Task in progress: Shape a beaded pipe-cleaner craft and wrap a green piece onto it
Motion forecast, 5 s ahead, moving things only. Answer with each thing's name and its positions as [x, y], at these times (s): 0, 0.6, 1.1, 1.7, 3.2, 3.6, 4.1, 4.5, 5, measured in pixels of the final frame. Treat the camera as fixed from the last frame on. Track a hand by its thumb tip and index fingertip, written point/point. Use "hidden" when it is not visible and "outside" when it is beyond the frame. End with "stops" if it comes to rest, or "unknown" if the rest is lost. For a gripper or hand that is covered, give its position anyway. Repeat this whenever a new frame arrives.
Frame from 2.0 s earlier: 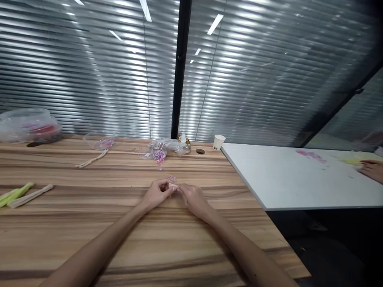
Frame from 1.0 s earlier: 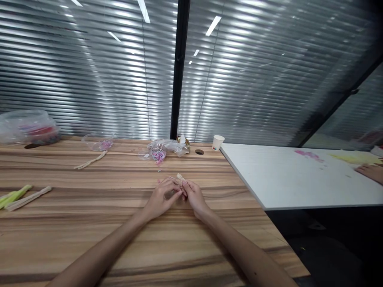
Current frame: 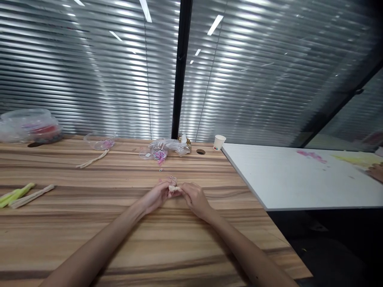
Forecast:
beige beaded pipe-cleaner craft: [175, 189] [176, 192] [176, 189] [175, 189] [180, 189] [178, 182] stops
left hand: [175, 185]/[173, 188] [179, 186]/[177, 192] [174, 187]/[175, 190] [173, 188]/[174, 192] [176, 190]/[180, 189] [174, 184]/[171, 179] [178, 185]/[174, 178] stops
right hand: [180, 190]/[175, 193] [183, 192]/[181, 192] [179, 192]/[179, 195] [178, 192]/[180, 195] [177, 187]/[180, 198] [181, 184]/[180, 193] stops

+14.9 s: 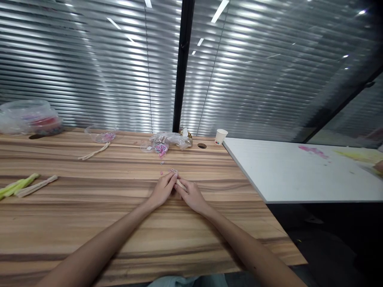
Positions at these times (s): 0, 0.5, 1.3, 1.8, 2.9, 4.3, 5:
left hand: [178, 175]/[182, 180] [177, 174]/[180, 178] [179, 176]/[180, 173] [177, 178]/[179, 173] [174, 175]/[177, 172] stops
right hand: [175, 185]/[171, 186] [176, 185]/[174, 190] [178, 180]/[179, 189] [177, 181]/[179, 190] [177, 182]/[179, 192] [178, 183]/[179, 191] [180, 181]/[174, 177]

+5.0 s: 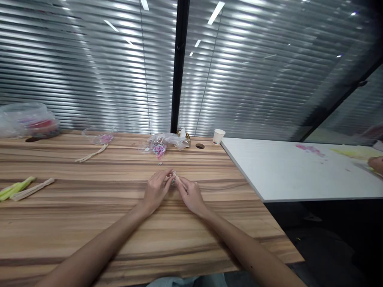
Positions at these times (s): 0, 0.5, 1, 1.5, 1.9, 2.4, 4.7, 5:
beige beaded pipe-cleaner craft: [176, 178] [175, 177] [175, 178] [174, 179] [174, 176] [176, 177] [1, 202] [1, 202]
left hand: [173, 178]/[173, 170] [171, 177]/[173, 170] [172, 173]/[171, 165] [173, 176]/[172, 169] [173, 174]/[173, 169] [175, 176]/[171, 171] [66, 184]/[69, 179] [164, 184]/[168, 176]
right hand: [178, 182]/[171, 178] [177, 183]/[171, 184] [177, 183]/[170, 182] [176, 183]/[173, 191] [177, 180]/[175, 188] [178, 179]/[176, 187] [173, 186]/[167, 185] [182, 177]/[176, 174]

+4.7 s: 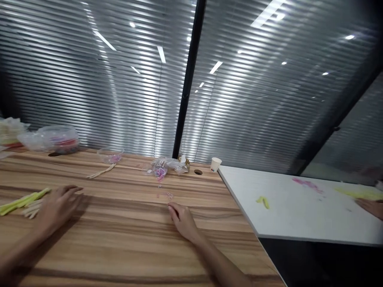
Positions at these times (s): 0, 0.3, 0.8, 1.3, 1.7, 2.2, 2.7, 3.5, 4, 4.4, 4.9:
yellow-green pipe-cleaner piece: [263, 202] [263, 202] [263, 202] [259, 198] [254, 199] [255, 199] [254, 194] [177, 201] [176, 206] [177, 207] [182, 200]
small silver metal clip: hidden [168, 203] hidden hidden hidden hidden hidden [172, 205] [172, 210] [173, 210] [178, 209]
left hand: [81, 195]/[83, 191] [163, 205]/[167, 198] [170, 212]/[176, 203] [169, 208]/[170, 208] [169, 207]/[169, 210] [167, 207]/[169, 209] [167, 207]/[169, 207] [170, 208]/[171, 208] [172, 213]/[174, 214] [174, 212]/[173, 214] [179, 217]/[177, 218]
right hand: [171, 208]/[165, 207] [180, 200]/[175, 197] [231, 186]/[230, 182] [251, 199]/[251, 199] [257, 201]/[255, 202] [257, 204]/[253, 202] [258, 200]/[257, 192] [177, 206]/[176, 200] [174, 212]/[173, 211] [175, 210]/[175, 213] [181, 203]/[180, 205]

